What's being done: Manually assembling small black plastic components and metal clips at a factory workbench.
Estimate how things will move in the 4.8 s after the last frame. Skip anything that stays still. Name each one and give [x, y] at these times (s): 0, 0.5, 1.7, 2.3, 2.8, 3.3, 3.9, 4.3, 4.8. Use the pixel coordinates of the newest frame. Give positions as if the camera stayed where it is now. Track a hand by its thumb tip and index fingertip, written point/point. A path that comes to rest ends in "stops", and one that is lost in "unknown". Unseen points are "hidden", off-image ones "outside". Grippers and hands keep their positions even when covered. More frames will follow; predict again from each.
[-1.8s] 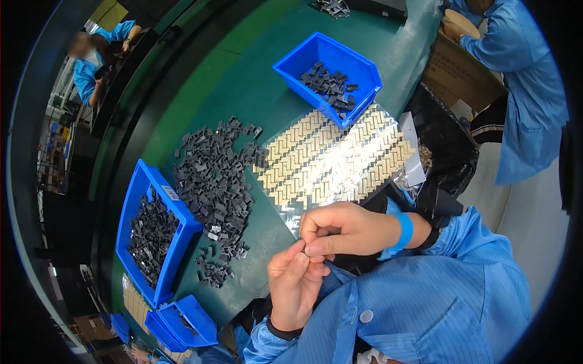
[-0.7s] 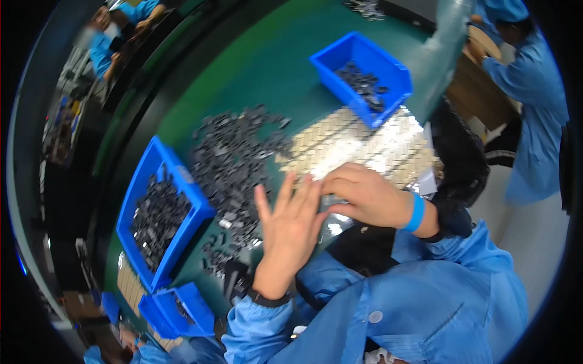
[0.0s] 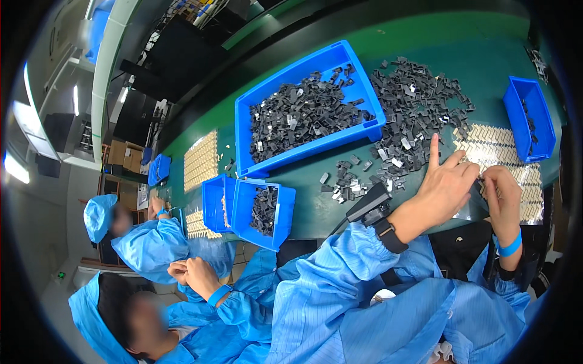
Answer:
small gold and black adhesive strip: hidden [494, 212] [483, 247] [481, 247] [354, 250] [328, 256] [309, 247] [313, 252] [305, 247]
left hand: [465, 199]/[474, 175] [492, 235]/[493, 222] [477, 266]/[483, 257] [476, 264]/[478, 258] [350, 258]/[353, 249] [323, 264]/[328, 258] [301, 257]/[306, 250] [311, 262]/[312, 250] [301, 256]/[299, 247]
right hand: [490, 185]/[489, 181] [497, 225]/[499, 216] [487, 260]/[491, 256] [485, 263]/[490, 255] [364, 250]/[361, 246] [339, 251]/[339, 251] [371, 222]/[370, 209] [326, 259]/[324, 251] [320, 255]/[319, 248]

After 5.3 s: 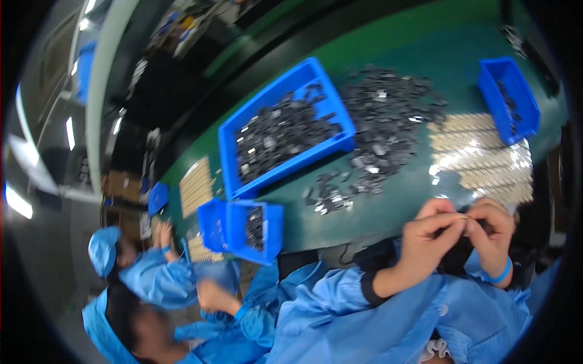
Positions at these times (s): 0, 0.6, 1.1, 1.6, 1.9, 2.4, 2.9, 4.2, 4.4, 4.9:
small gold and black adhesive strip: [465, 217] [461, 222] [323, 258] [328, 262] [327, 239] [325, 197] [306, 225] [316, 222] [316, 224] [315, 227]
small black plastic component: hidden hidden hidden hidden hidden hidden [299, 234] [309, 230] stops
left hand: [460, 229]/[465, 219] [454, 234]/[459, 224] [313, 272]/[323, 272] [315, 277]/[325, 275] [311, 246]/[293, 230] [252, 215]/[250, 205] [288, 250]/[288, 230] [300, 240]/[299, 216] [308, 243]/[297, 219] [311, 247]/[305, 228]
right hand: [468, 227]/[469, 224] [510, 229]/[511, 234] [370, 227]/[369, 220] [335, 262]/[336, 255] [328, 229]/[331, 222] [331, 201]/[336, 197] [317, 244]/[313, 221] [325, 234]/[325, 226] [327, 235]/[325, 229] [321, 236]/[322, 232]

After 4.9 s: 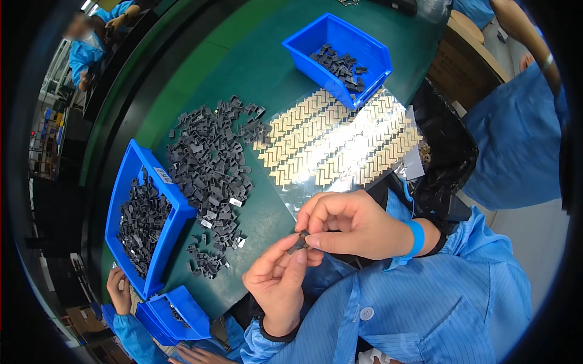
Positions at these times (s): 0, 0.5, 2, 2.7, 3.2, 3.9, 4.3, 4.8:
small gold and black adhesive strip: [305, 237] [305, 235] hidden hidden hidden [321, 241] stops
small black plastic component: [300, 244] [300, 245] [293, 234] hidden hidden [316, 249] stops
left hand: [301, 256]/[294, 236] [305, 257]/[299, 237] [293, 243]/[294, 232] [315, 246]/[319, 228] [301, 267]/[299, 249] [316, 259]/[311, 237] unknown
right hand: [313, 247]/[314, 242] [313, 246]/[315, 240] [302, 242]/[304, 236] [293, 235]/[296, 239] [313, 265]/[315, 266] [331, 251]/[332, 247] [328, 249]/[331, 244] [326, 254]/[332, 246]

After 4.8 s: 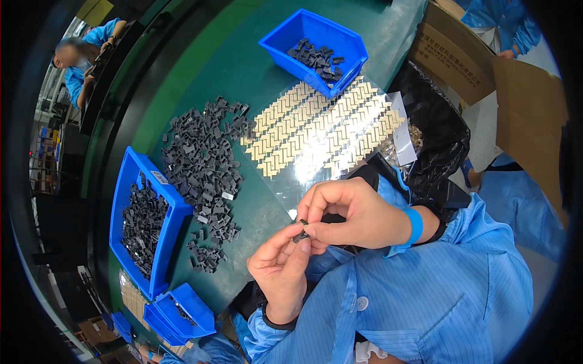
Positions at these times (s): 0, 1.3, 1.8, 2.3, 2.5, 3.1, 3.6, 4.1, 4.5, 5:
small black plastic component: [301, 235] [304, 233] [317, 242] [316, 245] [313, 235] [166, 267] hidden hidden hidden hidden
left hand: [305, 244]/[298, 224] [309, 243]/[294, 215] [322, 251]/[305, 216] [317, 256]/[304, 237] [304, 249]/[305, 229] [172, 279]/[156, 266] [215, 221]/[189, 195] [278, 189]/[258, 144] [274, 187]/[258, 144] [289, 208]/[281, 180]
right hand: [312, 237]/[317, 230] [317, 243]/[320, 238] [324, 243]/[326, 247] [325, 247]/[322, 248] [324, 244]/[325, 240] [489, 336]/[483, 349] [339, 220]/[329, 211] [283, 183]/[279, 172] [276, 177]/[271, 168] [312, 190]/[306, 183]

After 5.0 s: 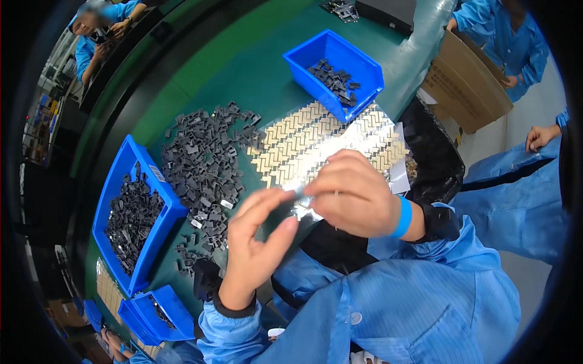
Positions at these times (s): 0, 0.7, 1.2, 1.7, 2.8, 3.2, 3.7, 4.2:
small gold and black adhesive strip: [300, 193] [319, 254] [318, 252] [325, 238] [316, 238] [313, 237] [269, 249] [259, 257]
left hand: [293, 223]/[289, 195] [319, 264]/[324, 254] [314, 259]/[320, 253] [324, 250]/[334, 244] [312, 250]/[310, 239] [302, 246]/[307, 244] [268, 259]/[271, 255] [265, 260]/[264, 253]
right hand: [320, 208]/[318, 201] [333, 259]/[332, 245] [366, 219]/[364, 214] [358, 243]/[356, 228] [327, 251]/[322, 243] [334, 239]/[333, 237] unknown

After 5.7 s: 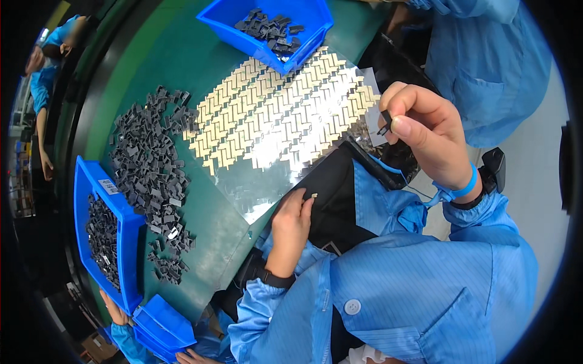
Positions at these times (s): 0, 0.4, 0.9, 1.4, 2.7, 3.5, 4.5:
small gold and black adhesive strip: [385, 123] [391, 130] [371, 140] [346, 151] [273, 223] [242, 246] [260, 229]
small black plastic component: hidden hidden hidden hidden [229, 285] [247, 252] [257, 237]
left hand: [311, 203]/[304, 194] [321, 209]/[321, 200] [379, 149]/[383, 138] [301, 287]/[302, 281] [201, 286]/[215, 267] [247, 252]/[257, 226] [262, 251]/[248, 228]
right hand: [398, 131]/[390, 129] [400, 141]/[397, 142] [437, 141]/[435, 138] [357, 154]/[361, 149] [288, 251]/[281, 221] [277, 253]/[249, 244] [275, 243]/[278, 237]

